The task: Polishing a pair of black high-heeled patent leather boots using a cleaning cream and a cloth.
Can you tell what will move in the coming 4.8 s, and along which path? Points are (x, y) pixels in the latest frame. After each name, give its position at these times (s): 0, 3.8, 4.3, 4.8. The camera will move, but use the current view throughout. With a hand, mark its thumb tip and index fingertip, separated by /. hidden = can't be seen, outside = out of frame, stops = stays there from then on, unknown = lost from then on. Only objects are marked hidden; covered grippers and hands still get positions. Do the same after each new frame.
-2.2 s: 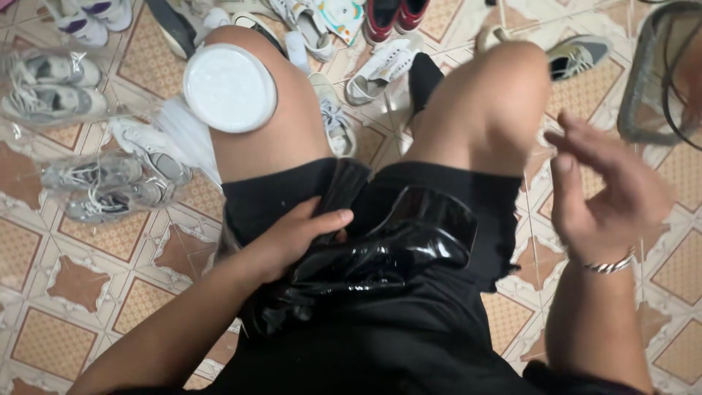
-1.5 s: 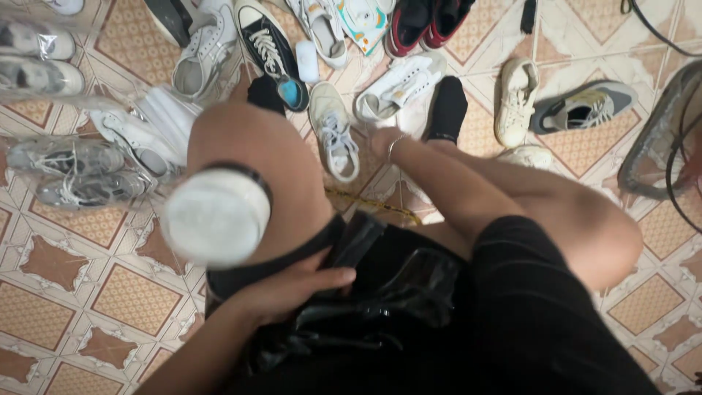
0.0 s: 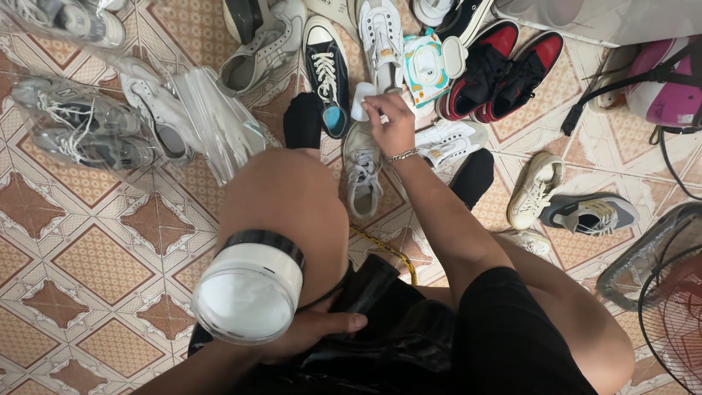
black patent high-heeled boot: (378, 340) (357, 355) (328, 357) outside
small white cleaning cloth: hidden hidden outside (449, 390)
left hand: (358, 317)/(341, 272) (344, 325)/(351, 296) (330, 336)/(342, 298) outside/(348, 371)
right hand: (367, 104)/(368, 99) (432, 63)/(444, 70) outside (442, 391)/(455, 391)

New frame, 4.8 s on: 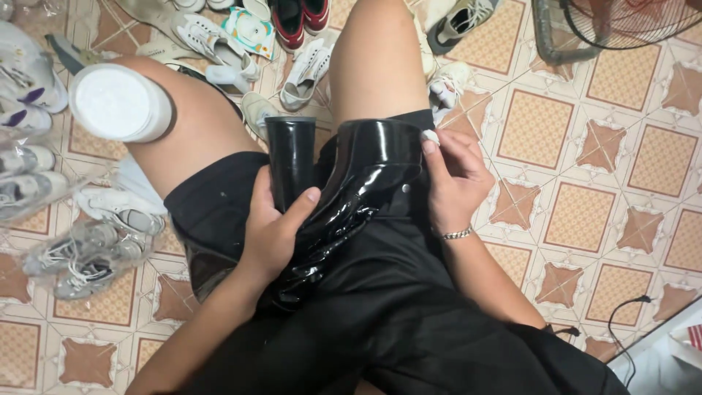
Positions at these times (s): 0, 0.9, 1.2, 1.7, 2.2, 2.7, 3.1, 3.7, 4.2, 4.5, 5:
black patent high-heeled boot: (327, 214) (345, 217) (346, 217) (343, 216) (345, 216) (338, 216) (335, 209) (338, 208) stops
small white cleaning cloth: (430, 137) (431, 136) (403, 156) (390, 165) (391, 166) (451, 125) (452, 128) (451, 121) (395, 160) (391, 161) (420, 148)
left hand: (315, 191)/(303, 168) (328, 203)/(305, 172) (326, 200)/(303, 170) (327, 200)/(302, 167) (329, 199)/(303, 164) (319, 189)/(303, 161) (308, 184)/(303, 168) (309, 182)/(305, 166) stops
right hand: (427, 145)/(435, 133) (431, 139)/(433, 136) (406, 158)/(409, 153) (397, 163)/(402, 157) (398, 164)/(402, 159) (453, 128)/(456, 124) (457, 131)/(457, 124) (452, 123)/(454, 122) (408, 161)/(413, 158) (406, 160)/(409, 158) (424, 151)/(426, 147)

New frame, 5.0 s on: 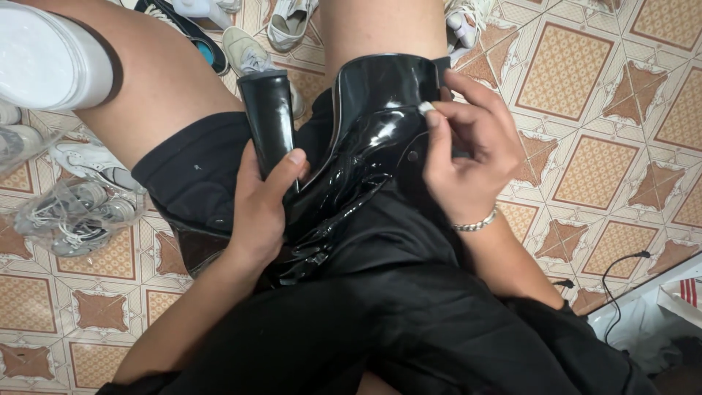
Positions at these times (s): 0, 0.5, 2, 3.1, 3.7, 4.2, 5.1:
black patent high-heeled boot: (331, 187) (330, 186) (327, 182) (290, 188) (278, 193) (296, 181) (311, 199)
small white cleaning cloth: (424, 109) (420, 119) outside hidden hidden hidden hidden
left hand: (297, 152)/(292, 144) (294, 149)/(291, 145) (285, 136)/(292, 136) (266, 147)/(286, 143) (254, 122)/(281, 121) (270, 110)/(295, 115) (261, 164)/(265, 168)
right hand: (430, 112)/(433, 108) (431, 119)/(434, 119) (450, 14)/(457, 7) (99, 136)/(42, 118) (83, 199)/(59, 164) (352, 204)/(349, 198) (382, 175)/(381, 146)

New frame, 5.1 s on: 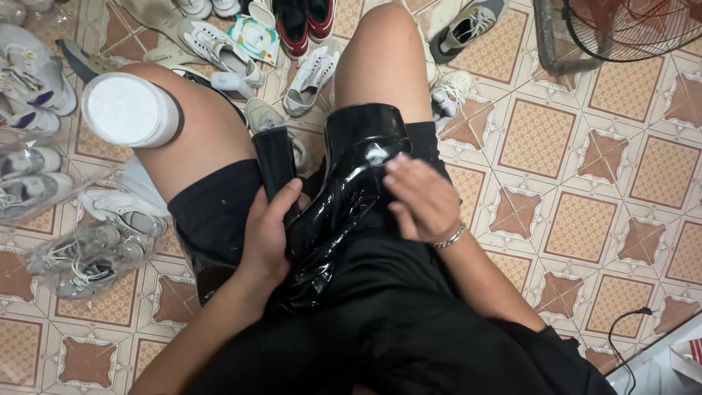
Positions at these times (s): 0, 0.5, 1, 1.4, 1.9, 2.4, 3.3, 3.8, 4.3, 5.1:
black patent high-heeled boot: (331, 214) (333, 210) (330, 219) (328, 222) (328, 221) (334, 216) (327, 217) (316, 197) (328, 208) (333, 204)
left hand: (294, 182)/(296, 188) (301, 184)/(299, 185) (310, 187)/(300, 181) (313, 189)/(300, 178) (312, 189)/(298, 176) (308, 183)/(301, 179) (296, 182)/(303, 183) (302, 197)/(290, 165) (335, 265)/(333, 179) (335, 240)/(349, 192)
right hand: (390, 193)/(390, 170) (390, 187)/(392, 154) (374, 206)/(370, 169) (369, 211)/(359, 182) (385, 197)/(373, 179) (387, 180)/(378, 154) (395, 188)/(378, 167) (372, 166)/(361, 143) (350, 182)/(343, 139) (383, 179)/(377, 147)

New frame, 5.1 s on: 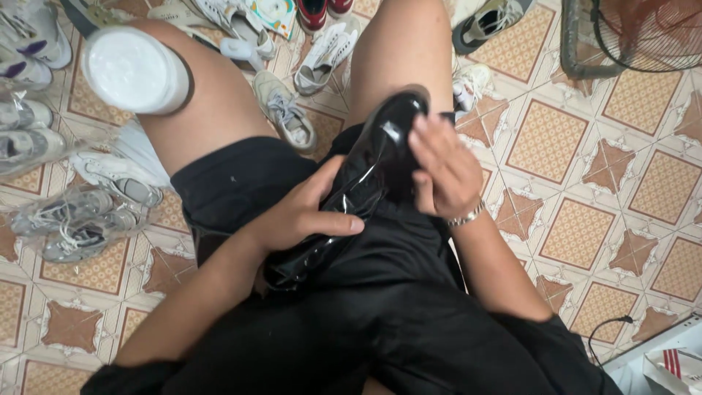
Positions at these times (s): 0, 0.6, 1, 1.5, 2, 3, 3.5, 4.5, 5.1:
black patent high-heeled boot: (356, 187) (346, 184) (343, 181) (340, 180) (340, 175) (339, 176) (338, 170) (322, 177) (320, 193)
left hand: (357, 225)/(372, 175) (347, 216)/(362, 173) (344, 214)/(360, 170) (338, 213)/(357, 166) (334, 207)/(355, 160) (337, 207)/(352, 151) (334, 202)/(353, 157) (313, 194)/(345, 153) (316, 203)/(345, 174)
right hand: (412, 165)/(408, 131) (401, 190)/(388, 156) (396, 181)/(382, 150) (402, 179)/(384, 156) (400, 170)/(385, 143) (384, 150)/(373, 115) (405, 165)/(392, 133) (373, 182)/(365, 145) (362, 163)/(349, 152)

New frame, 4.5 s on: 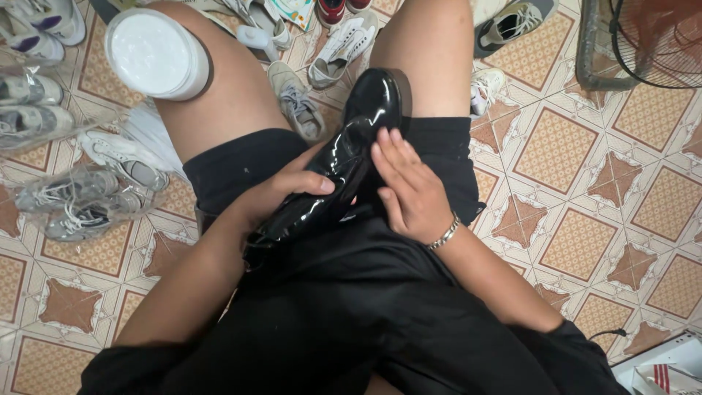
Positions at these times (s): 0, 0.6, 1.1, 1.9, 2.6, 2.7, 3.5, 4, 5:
black patent high-heeled boot: (335, 170) (331, 185) (316, 200) (315, 200) (347, 197) (387, 198) (434, 183) (447, 155) (438, 156)
left hand: (326, 184)/(357, 149) (328, 195)/(356, 169) (320, 199)/(345, 191) (318, 198)/(345, 185) (317, 234)/(379, 174) (332, 252)/(412, 191) (395, 217)/(399, 188) (338, 222)/(304, 191) (239, 285)/(234, 264)
right hand: (383, 179)/(377, 142) (376, 155)/(365, 144) (198, 124)/(148, 87) (196, 128)/(164, 89) (523, 112)/(555, 56) (561, 130)/(629, 59) (541, 88)/(593, 44) (567, 51)/(608, 12) (587, 29)/outside

